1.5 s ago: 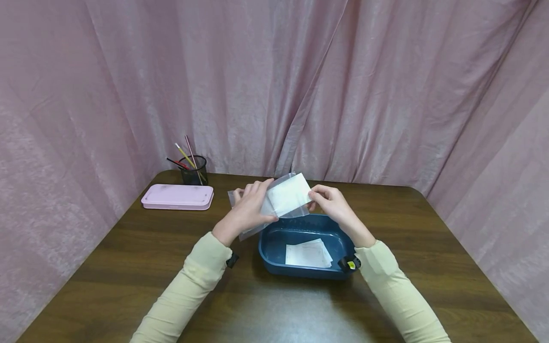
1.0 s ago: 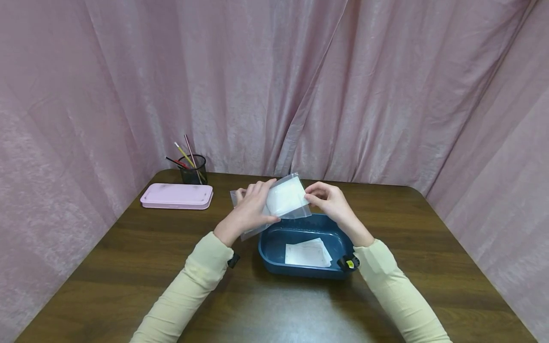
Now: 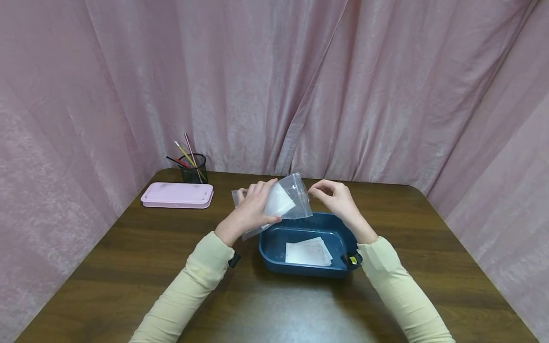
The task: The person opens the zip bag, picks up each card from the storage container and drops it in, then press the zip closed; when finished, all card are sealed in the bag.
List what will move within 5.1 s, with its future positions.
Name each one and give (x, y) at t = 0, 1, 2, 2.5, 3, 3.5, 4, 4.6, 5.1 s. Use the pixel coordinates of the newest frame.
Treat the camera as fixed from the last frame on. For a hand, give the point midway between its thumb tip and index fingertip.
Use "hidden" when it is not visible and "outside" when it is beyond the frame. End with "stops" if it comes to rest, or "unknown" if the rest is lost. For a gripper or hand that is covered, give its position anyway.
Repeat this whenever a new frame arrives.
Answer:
white card: (273, 204) (259, 210) hidden hidden hidden hidden hidden hidden hidden
white card: (306, 252) (306, 252) (306, 255) (308, 253) (312, 253) (313, 247) (307, 222) (314, 190) (317, 179)
right hand: (307, 192) (296, 237) (283, 246) (285, 243) (294, 240) (305, 226) (319, 211) (330, 189) (334, 182)

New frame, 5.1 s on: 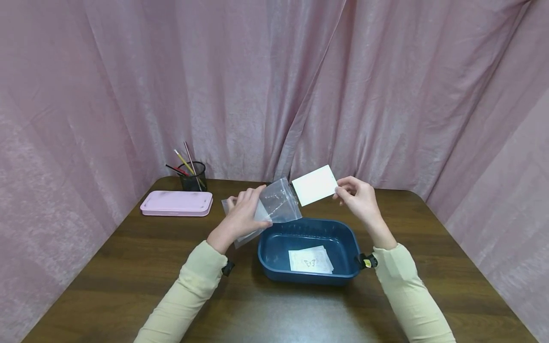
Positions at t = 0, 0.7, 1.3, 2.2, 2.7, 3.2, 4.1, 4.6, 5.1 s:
white card: (315, 185) (293, 199) (283, 205) (270, 209) (259, 214) hidden hidden hidden hidden
white card: (310, 261) (310, 261) (310, 261) (310, 261) (310, 261) (310, 261) (311, 262) (310, 259) (313, 245)
right hand: (331, 188) (311, 199) (299, 206) (306, 203) (305, 230) (298, 252) (291, 252) (294, 254) (299, 238)

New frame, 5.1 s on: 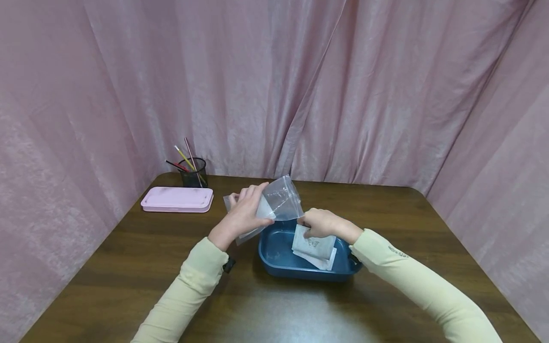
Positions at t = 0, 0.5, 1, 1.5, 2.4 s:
white card: (314, 242) (319, 230) (311, 210) (311, 202) (311, 184)
right hand: (300, 234) (309, 217) (319, 201) (323, 195) (326, 187)

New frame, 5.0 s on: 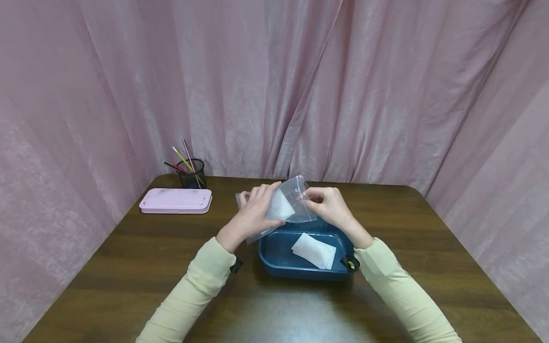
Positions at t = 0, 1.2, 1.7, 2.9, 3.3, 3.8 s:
clear zip bag: (276, 209) (260, 213) stops
white card: (314, 251) (314, 251) (314, 253) (315, 246) (315, 234) (317, 209)
left hand: (280, 203) (265, 205) stops
right hand: (299, 200) (296, 241) (295, 247) (310, 230) (316, 218) (323, 200)

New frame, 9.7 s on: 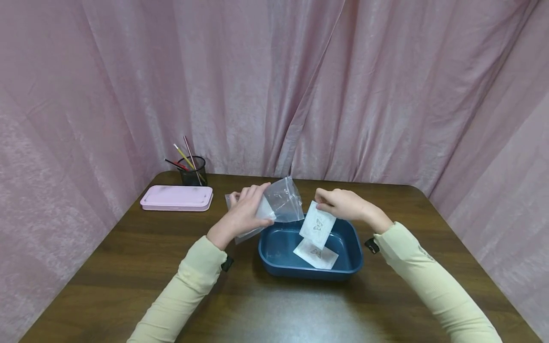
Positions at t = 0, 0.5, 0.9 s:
white card: (317, 225) (320, 200) (320, 186)
right hand: (315, 206) (324, 186) (329, 172)

